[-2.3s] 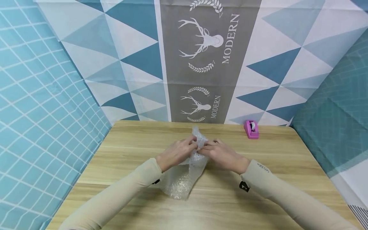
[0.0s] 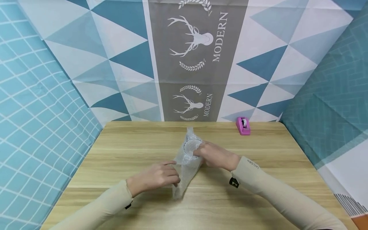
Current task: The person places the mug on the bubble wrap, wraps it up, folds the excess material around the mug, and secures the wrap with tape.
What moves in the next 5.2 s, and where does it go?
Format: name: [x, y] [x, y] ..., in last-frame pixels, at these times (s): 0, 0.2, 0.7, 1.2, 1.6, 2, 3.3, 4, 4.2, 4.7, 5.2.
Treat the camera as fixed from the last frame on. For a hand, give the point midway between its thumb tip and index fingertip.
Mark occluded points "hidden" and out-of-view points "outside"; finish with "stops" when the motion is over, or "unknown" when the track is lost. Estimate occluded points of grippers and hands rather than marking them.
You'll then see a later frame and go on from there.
mug wrapped in bubble wrap: [189, 158] [190, 157] [192, 154] [192, 153] [193, 153] [192, 151] [194, 151] stops
left hand: [174, 184] [179, 173] [187, 148] [190, 142] [186, 143] [185, 159] [188, 160] [191, 159] stops
right hand: [196, 160] [195, 160] [198, 160] [198, 158] [198, 159] [198, 159] [196, 156] [200, 150] [198, 154] stops

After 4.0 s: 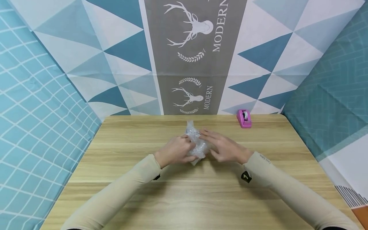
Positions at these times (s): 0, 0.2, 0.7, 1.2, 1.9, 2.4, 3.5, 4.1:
right hand: [200, 145] [198, 149] [196, 149] [196, 148] [196, 145] [221, 133] [248, 121] [246, 123]

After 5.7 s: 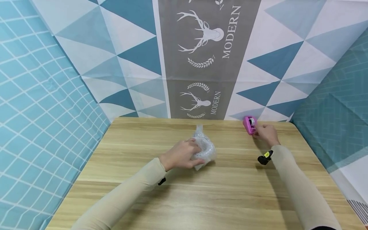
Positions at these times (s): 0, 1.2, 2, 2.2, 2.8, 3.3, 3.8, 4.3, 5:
piece of clear tape: hidden [257, 137] [254, 133] [254, 134] [253, 134] [222, 145] [203, 158] [202, 157] [204, 154]

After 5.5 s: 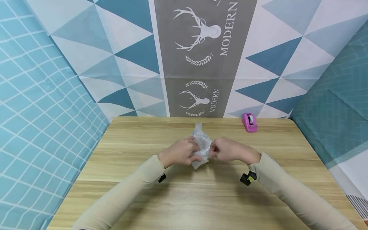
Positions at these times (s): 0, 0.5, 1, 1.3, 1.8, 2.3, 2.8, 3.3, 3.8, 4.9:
left hand: [194, 160] [195, 159] [197, 158] [198, 158] [198, 158] [198, 158] [198, 158] [198, 158] [199, 157] [202, 148]
right hand: [211, 157] [209, 153] [203, 151] [201, 153] [201, 153] [201, 153] [200, 154] [201, 154] [201, 154] [202, 149]

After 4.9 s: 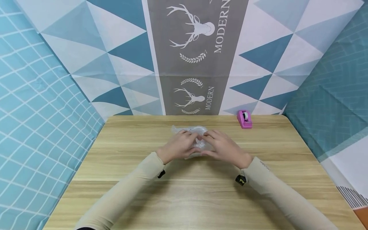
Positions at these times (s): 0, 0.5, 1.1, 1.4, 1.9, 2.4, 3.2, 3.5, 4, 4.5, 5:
left hand: [197, 146] [186, 143] [193, 146] [190, 144] [181, 141] [187, 142] [189, 146] stops
right hand: [197, 146] [202, 144] [202, 139] [197, 145] [195, 146] [195, 146] [196, 143] [207, 139] [232, 129] [244, 124] [247, 124]

